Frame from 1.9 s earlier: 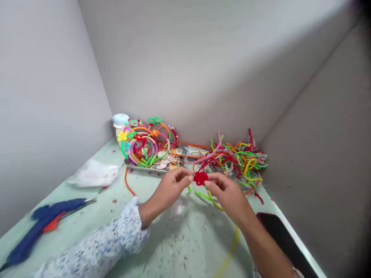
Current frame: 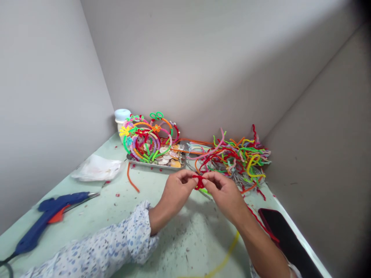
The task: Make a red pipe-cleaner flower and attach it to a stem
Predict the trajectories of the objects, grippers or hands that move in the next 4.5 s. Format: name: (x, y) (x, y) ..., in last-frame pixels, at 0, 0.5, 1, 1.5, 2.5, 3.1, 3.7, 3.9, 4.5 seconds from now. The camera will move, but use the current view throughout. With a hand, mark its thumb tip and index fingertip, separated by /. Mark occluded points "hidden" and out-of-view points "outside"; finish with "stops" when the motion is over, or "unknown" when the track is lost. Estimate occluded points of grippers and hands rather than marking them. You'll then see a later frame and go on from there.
red pipe-cleaner flower on lilac and green band: (199, 181) (198, 183) (196, 183) (208, 172) (198, 173) (198, 174) (198, 180) stops
left hand: (199, 180)/(200, 180) (197, 184)/(199, 184) (196, 183)/(197, 184) (198, 178)/(199, 168) (199, 174)/(201, 174) (199, 176)/(204, 174) (202, 176)/(200, 181) stops
right hand: (203, 180)/(201, 181) (202, 181)/(199, 183) (199, 182)/(197, 185) (215, 169)/(212, 169) (206, 176)/(208, 170) (206, 175)/(205, 167) (204, 175)/(203, 180) (204, 176)/(202, 180) (204, 179)/(202, 182)

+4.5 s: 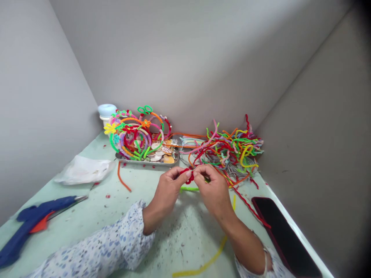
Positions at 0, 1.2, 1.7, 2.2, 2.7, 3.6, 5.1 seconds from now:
red pipe-cleaner flower on lilac and green band: (189, 176) (186, 165) (186, 163) (184, 160) (183, 156) (180, 156) (185, 162)
left hand: (191, 172)/(191, 177) (182, 174)/(186, 164) (183, 171)/(184, 163) (182, 168)/(184, 169) (182, 166)/(182, 168) (181, 167)/(180, 168) (194, 174)/(190, 175)

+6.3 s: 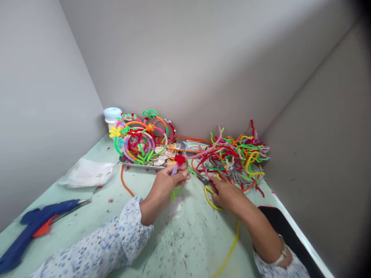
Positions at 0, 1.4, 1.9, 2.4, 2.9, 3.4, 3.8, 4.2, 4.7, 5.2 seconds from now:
red pipe-cleaner flower on lilac and green band: (180, 161) (176, 160) (177, 162) (177, 161) (178, 161) (186, 163) (192, 166) (194, 169) (203, 182) (199, 181)
scissors with yellow and red handles: (208, 186) (204, 192) (202, 194) (204, 194) (214, 196) (210, 199) (210, 204) stops
short green pipe-cleaner piece: (191, 171) (188, 174) (187, 176) (191, 177) (196, 178) (200, 180) (201, 181) (203, 185) (210, 180) (205, 182)
left hand: (190, 172)/(186, 169) (188, 173)/(183, 171) (190, 178)/(185, 175) (191, 179)/(186, 178) (193, 179)/(186, 178) (198, 184)/(191, 181) (203, 190)/(196, 187) (202, 187)/(198, 191) (197, 188)/(203, 179) (194, 185)/(201, 179)
right hand: (216, 194)/(210, 178) (195, 193)/(201, 202) (190, 196)/(199, 202) (191, 194)/(204, 203) (201, 195)/(210, 198) (215, 203)/(212, 193) (206, 189)/(201, 190) (210, 188)/(207, 191) (215, 180)/(211, 183) (209, 182)/(205, 185)

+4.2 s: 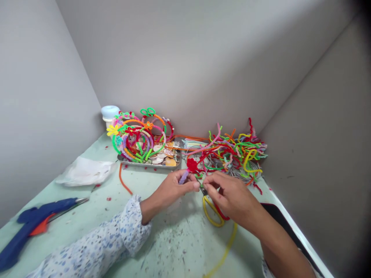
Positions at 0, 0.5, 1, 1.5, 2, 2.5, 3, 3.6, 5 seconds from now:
red pipe-cleaner flower on lilac and green band: (192, 166) (201, 180) (197, 179) (198, 182) (197, 184) (196, 183) (195, 177) stops
short green pipe-cleaner piece: (201, 182) (208, 177) (203, 179) hidden hidden hidden (197, 176) (198, 177) hidden
left hand: (200, 184)/(196, 188) (195, 185)/(201, 176) (192, 182)/(199, 177) (192, 186)/(199, 181) (192, 186)/(198, 181) (194, 185)/(197, 180) (195, 179)/(195, 176) stops
right hand: (208, 185)/(205, 188) (213, 177)/(209, 180) (207, 179)/(203, 182) (206, 180)/(202, 184) (204, 182)/(201, 185) (202, 181)/(199, 183) (203, 177)/(198, 173) (203, 180)/(199, 176) (203, 181)/(196, 177)

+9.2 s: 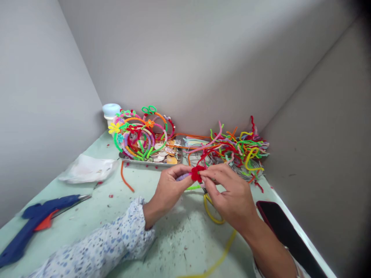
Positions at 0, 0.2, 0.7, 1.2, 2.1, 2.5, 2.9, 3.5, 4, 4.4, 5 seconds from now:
red pipe-cleaner flower on lilac and green band: (198, 174) (198, 174) (197, 175) (198, 175) (198, 175) (203, 180) (207, 191) (208, 192) (200, 187) (196, 194) (199, 197)
short green pipe-cleaner piece: (199, 173) (199, 173) hidden hidden hidden (204, 180) (208, 189) (206, 190) hidden hidden hidden
left hand: (199, 175)/(197, 171) (199, 176)/(198, 172) (198, 176)/(198, 173) (200, 177)/(198, 172) (201, 178)/(199, 173) (204, 183)/(199, 178) (208, 193)/(205, 189) (206, 188)/(201, 184) (199, 173)/(198, 179) (201, 182)/(197, 188) (204, 183)/(199, 190)
right hand: (208, 178)/(199, 174) (208, 176)/(201, 172) (208, 179)/(199, 175) (209, 178)/(200, 174) (208, 180)/(199, 175) (213, 173)/(209, 172) (207, 180)/(208, 188) (207, 178)/(205, 186) (200, 186)/(198, 187) (200, 190)/(194, 193) (201, 193)/(196, 196)

